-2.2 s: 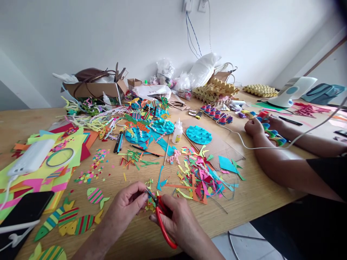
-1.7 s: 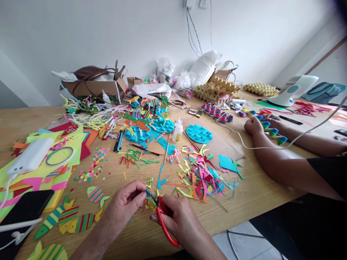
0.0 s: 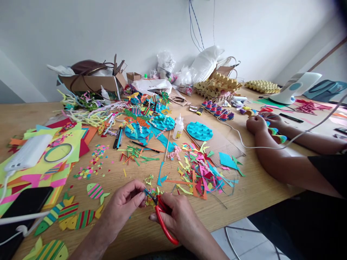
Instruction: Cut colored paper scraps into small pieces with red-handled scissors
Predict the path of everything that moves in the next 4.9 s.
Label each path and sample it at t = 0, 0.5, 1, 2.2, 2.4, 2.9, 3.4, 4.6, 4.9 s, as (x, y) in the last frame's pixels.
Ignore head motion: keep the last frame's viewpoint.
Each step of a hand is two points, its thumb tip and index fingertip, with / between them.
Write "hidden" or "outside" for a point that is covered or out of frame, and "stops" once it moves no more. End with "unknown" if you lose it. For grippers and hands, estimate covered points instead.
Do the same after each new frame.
red-handled scissors: (159, 209) (159, 210) (158, 211) (158, 210) (157, 210) (158, 211) (158, 210) (160, 191) (159, 190)
right hand: (148, 211)/(165, 216) (148, 211)/(164, 217) (147, 214)/(163, 216) (147, 211)/(165, 216) (147, 214)/(164, 216) (148, 214)/(166, 216) (149, 212)/(167, 215) (146, 195)/(153, 192) (145, 194)/(152, 193)

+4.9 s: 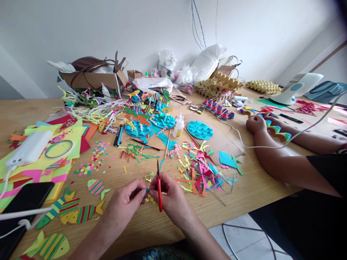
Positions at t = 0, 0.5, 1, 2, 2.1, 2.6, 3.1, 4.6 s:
red-handled scissors: (159, 186) (160, 184) (174, 192) (174, 199) (175, 200) (175, 197) (159, 190) (156, 194)
small blue paper piece: (129, 210) (129, 210) (129, 210) (128, 210) (128, 210) (137, 202) (146, 192) (150, 193)
left hand: (147, 191)/(146, 195) (146, 191)/(147, 198) (101, 173)/(101, 174) (125, 212)/(133, 213) (125, 212)/(132, 212) (131, 203)/(134, 212) (143, 194)/(149, 186) (149, 196)/(152, 199)
right hand: (145, 190)/(153, 189) (145, 191)/(153, 185) (165, 190)/(168, 194) (168, 195)/(171, 201) (168, 196)/(172, 202) (165, 196)/(170, 200) (147, 193)/(153, 193) (155, 192)/(156, 195)

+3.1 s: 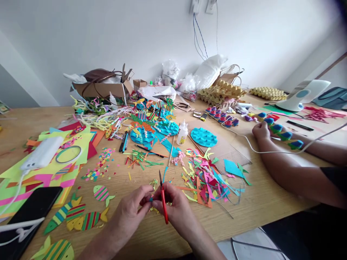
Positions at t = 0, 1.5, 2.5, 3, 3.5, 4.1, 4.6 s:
small blue paper piece: (151, 200) (155, 201) (154, 200) hidden hidden (151, 198) (148, 184)
left hand: (147, 202)/(154, 193) (154, 204)/(157, 208) (150, 204)/(157, 209) (149, 203)/(155, 208) (151, 201)/(157, 206) (151, 198)/(149, 203) (152, 186)/(148, 190)
right hand: (151, 201)/(157, 201) (159, 200)/(160, 204) (160, 202)/(161, 202) (158, 203)/(159, 201) (158, 198)/(159, 200) (157, 199)/(161, 200) (154, 202)/(163, 203)

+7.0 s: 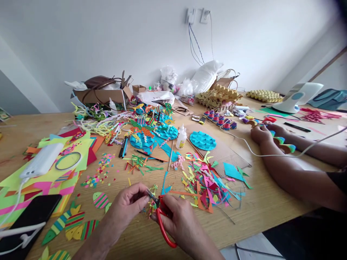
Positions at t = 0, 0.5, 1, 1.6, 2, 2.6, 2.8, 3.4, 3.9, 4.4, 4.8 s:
red-handled scissors: (159, 213) (158, 214) (159, 213) (165, 200) (164, 198) (161, 199) (165, 194) (160, 213) stops
small blue paper piece: (149, 195) (150, 197) (148, 196) (151, 202) (152, 201) (152, 203) (153, 198) (147, 195) stops
left hand: (150, 198)/(151, 201) (150, 199)/(149, 201) (150, 198)/(149, 200) (152, 204)/(148, 205) (153, 204)/(153, 205) (151, 203)/(154, 210) (153, 200)/(156, 206) (146, 195)/(147, 203) (147, 197)/(146, 206) (145, 197)/(148, 202) (145, 196)/(147, 201)
right hand: (151, 209)/(164, 216) (150, 214)/(160, 213) (149, 212)/(162, 216) (156, 204)/(158, 202) (156, 202)/(158, 203) (157, 201)/(159, 204) (158, 196)/(159, 198) (151, 214)/(162, 216) (150, 214)/(163, 215) (150, 215)/(166, 218) (152, 214)/(166, 219)

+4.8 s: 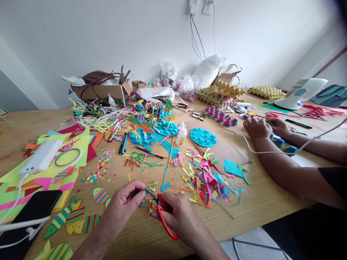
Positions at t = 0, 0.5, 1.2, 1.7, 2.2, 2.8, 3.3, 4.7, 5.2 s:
red-handled scissors: (160, 209) (158, 209) (159, 209) (160, 210) (157, 208) (157, 208) (162, 206) (161, 193) (160, 205)
small blue paper piece: (146, 191) (148, 190) (148, 193) (146, 193) (147, 191) (147, 191) (146, 193) (151, 197) (146, 192)
left hand: (145, 192)/(146, 196) (146, 192)/(147, 198) (147, 194)/(149, 200) (145, 193)/(147, 198) (146, 191)/(147, 198) (145, 191)/(147, 197) (145, 192)/(146, 198) (149, 198)/(148, 207) (145, 192)/(146, 198)
right hand: (151, 209)/(166, 214) (148, 210)/(162, 213) (149, 211)/(166, 214) (148, 212)/(165, 214) (146, 211)/(159, 211) (148, 210)/(164, 212) (149, 209)/(163, 211) (154, 197)/(156, 198) (150, 206)/(161, 209)

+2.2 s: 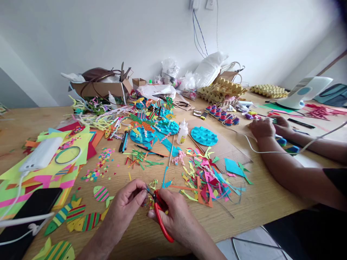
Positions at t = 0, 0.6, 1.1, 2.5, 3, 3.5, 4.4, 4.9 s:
red-handled scissors: (158, 207) (158, 207) (162, 205) (162, 192) (161, 204) (157, 208) stops
small blue paper piece: (147, 190) (147, 190) (147, 192) (151, 196) (146, 191) stops
left hand: (147, 190)/(147, 196) (146, 190)/(147, 196) (145, 191)/(146, 197) (149, 197)/(149, 206) (146, 191)/(147, 197) (146, 190)/(146, 198) (143, 190)/(145, 195) (142, 191)/(144, 196)
right hand: (147, 209)/(160, 210) (148, 209)/(165, 211) (150, 208)/(163, 210) (155, 196)/(157, 196) (151, 205)/(161, 207) (147, 209)/(161, 211) (149, 209)/(165, 212) (149, 209)/(167, 212)

